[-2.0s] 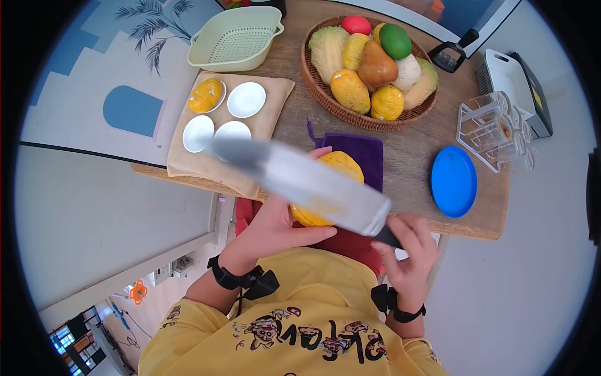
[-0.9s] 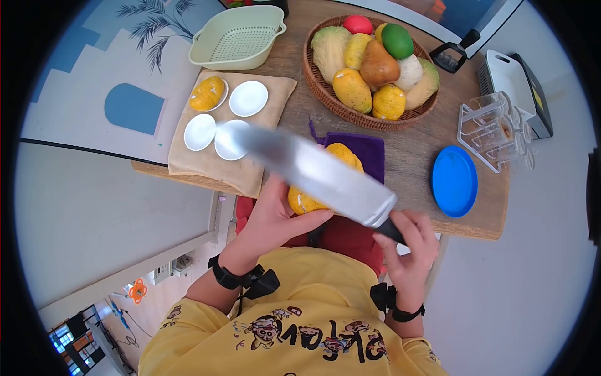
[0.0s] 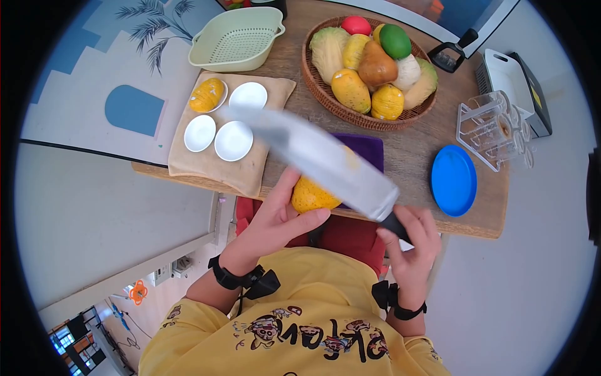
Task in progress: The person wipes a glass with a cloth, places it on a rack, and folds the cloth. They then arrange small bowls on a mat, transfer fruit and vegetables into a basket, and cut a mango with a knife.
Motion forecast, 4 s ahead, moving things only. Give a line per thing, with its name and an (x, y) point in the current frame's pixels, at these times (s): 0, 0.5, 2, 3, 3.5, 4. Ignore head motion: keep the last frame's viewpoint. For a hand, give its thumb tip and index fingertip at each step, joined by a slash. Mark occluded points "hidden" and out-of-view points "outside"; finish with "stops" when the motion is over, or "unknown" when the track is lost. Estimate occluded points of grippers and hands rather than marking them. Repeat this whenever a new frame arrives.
large kitchen knife with black handle: (329, 164) (345, 145) (306, 184) (328, 161) (292, 199) (297, 192)
yellow mango with white scuffs: (323, 180) (324, 184) (324, 183) (316, 189) (322, 184) (311, 175)
left hand: (328, 219)/(320, 148) (334, 226)/(319, 150) (322, 219)/(310, 148) (326, 225)/(311, 157) (325, 219)/(312, 150) (308, 206)/(289, 138)
right hand: (376, 229)/(394, 208) (380, 227)/(398, 207) (370, 240)/(387, 218) (377, 239)/(392, 217) (369, 246)/(384, 222) (367, 246)/(381, 221)

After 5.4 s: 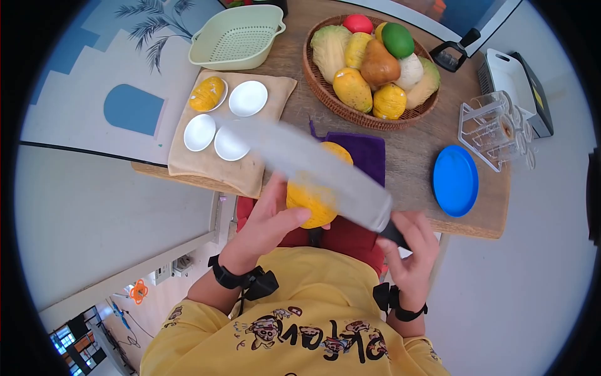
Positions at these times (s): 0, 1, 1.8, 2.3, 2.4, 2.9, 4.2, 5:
large kitchen knife with black handle: (319, 174) (296, 197) (332, 159) (336, 152) (325, 157) (331, 156) (336, 151) (297, 201)
yellow mango with white scuffs: (319, 185) (330, 178) (317, 184) (321, 185) (330, 178) (330, 184) (322, 192) (330, 175)
left hand: (307, 211)/(304, 152) (328, 219)/(312, 150) (331, 217)/(306, 149) (325, 216)/(314, 150) (314, 200)/(312, 147) (322, 214)/(321, 149) (329, 233)/(320, 156) (337, 231)/(322, 144)
right hand: (375, 239)/(391, 215) (369, 245)/(385, 220) (377, 231)/(394, 210) (381, 226)/(398, 206) (377, 231)/(394, 210) (378, 232)/(395, 210) (380, 230)/(397, 209) (367, 245)/(381, 220)

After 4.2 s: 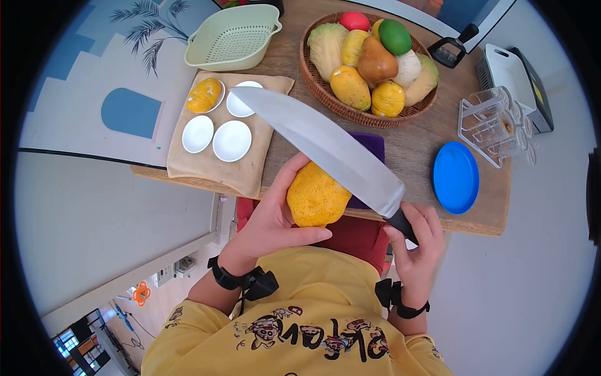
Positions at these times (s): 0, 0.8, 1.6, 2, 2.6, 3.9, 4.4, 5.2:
large kitchen knife with black handle: (333, 150) (295, 202) (299, 196) (299, 194) (317, 178) (300, 200) (306, 191) (317, 178)
yellow mango with white scuffs: (319, 193) (327, 175) (333, 178) (332, 183) (328, 181) (334, 178) (325, 182) (326, 187)
left hand: (327, 234)/(317, 156) (335, 232)/(318, 144) (331, 230)/(324, 153) (333, 230)/(325, 152) (327, 221)/(317, 145) (333, 223)/(324, 150) (333, 223)/(314, 149) (321, 215)/(313, 158)
right hand: (379, 230)/(396, 208) (366, 245)/(380, 220) (371, 240)/(385, 217) (371, 242)/(387, 218) (372, 239)/(387, 215) (369, 246)/(385, 224) (370, 241)/(385, 220) (372, 240)/(389, 218)

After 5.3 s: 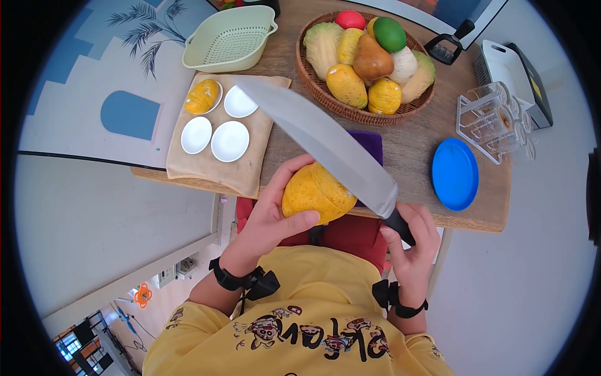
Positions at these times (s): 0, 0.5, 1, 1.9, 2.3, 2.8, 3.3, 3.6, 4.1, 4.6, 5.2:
large kitchen knife with black handle: (333, 148) (327, 149) (315, 176) (302, 189) (302, 188) (292, 203) (299, 191) (301, 187) (292, 201) (295, 192) (325, 155)
left hand: (319, 216)/(313, 159) (315, 213)/(313, 156) (329, 227)/(318, 157) (328, 219)/(314, 151) (331, 224)/(317, 155) (327, 220)/(311, 147) (329, 225)/(318, 157) (329, 225)/(323, 162) (332, 226)/(326, 161) (322, 227)/(313, 155) (332, 231)/(311, 153)
right hand: (374, 232)/(391, 210) (373, 231)/(390, 210) (370, 237)/(387, 215) (370, 238)/(386, 215) (371, 240)/(386, 215) (366, 245)/(379, 222) (367, 240)/(382, 218) (370, 240)/(383, 217) (364, 246)/(378, 223) (366, 245)/(380, 220) (375, 233)/(391, 211)

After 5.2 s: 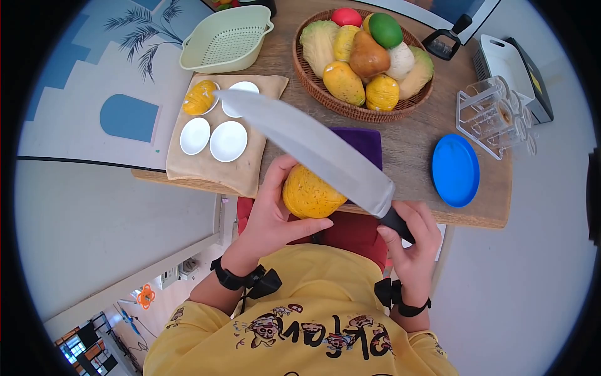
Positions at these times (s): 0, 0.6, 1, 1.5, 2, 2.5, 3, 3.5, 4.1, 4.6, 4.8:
large kitchen knife with black handle: (321, 153) (296, 190) (302, 184) (294, 193) (291, 198) (301, 181) (313, 169) (323, 152) (308, 172) (295, 189) (324, 154)
yellow mango with white scuffs: (316, 188) (324, 182) (322, 185) (325, 184) (328, 183) (325, 185) (322, 186) (317, 188) (319, 186) (322, 176) (312, 187)
left hand: (329, 229)/(306, 151) (324, 216)/(309, 151) (326, 224)/(309, 155) (325, 223)/(313, 157) (326, 216)/(313, 152) (325, 217)/(312, 157) (329, 222)/(317, 159) (327, 222)/(312, 158) (317, 211)/(307, 154) (326, 218)/(307, 148) (326, 223)/(304, 150)
right hand: (373, 231)/(389, 208) (368, 242)/(382, 216) (368, 240)/(383, 217) (369, 241)/(383, 218) (365, 242)/(379, 218) (367, 235)/(383, 213) (370, 232)/(385, 210) (372, 229)/(389, 207) (369, 233)/(384, 211) (365, 237)/(379, 216) (371, 230)/(386, 208)

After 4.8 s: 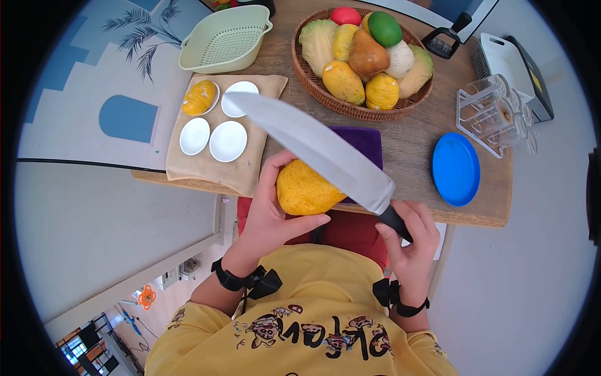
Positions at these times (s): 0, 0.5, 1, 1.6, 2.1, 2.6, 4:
large kitchen knife with black handle: (324, 153) (323, 154) (337, 150) (354, 147) (353, 148) (398, 140) (479, 164)
yellow mango with white scuffs: (312, 186) (311, 185) (322, 196) (176, 148) (186, 139) stops
smooth yellow lemon: (368, 23) (368, 23) (368, 23) (368, 23) (368, 23) (368, 23) (387, 27)
left hand: (326, 223)/(303, 150) (324, 216)/(300, 148) (328, 231)/(314, 160) (191, 149)/(168, 145) (199, 143)/(169, 138) (238, 121)/(217, 95) (397, 20)/(380, 21)
right hand: (372, 230)/(387, 208) (374, 227)/(389, 207) (379, 225)/(394, 208) (385, 221)/(401, 205) (384, 224)/(400, 208) (406, 223)/(421, 213) (470, 219)/(476, 216)

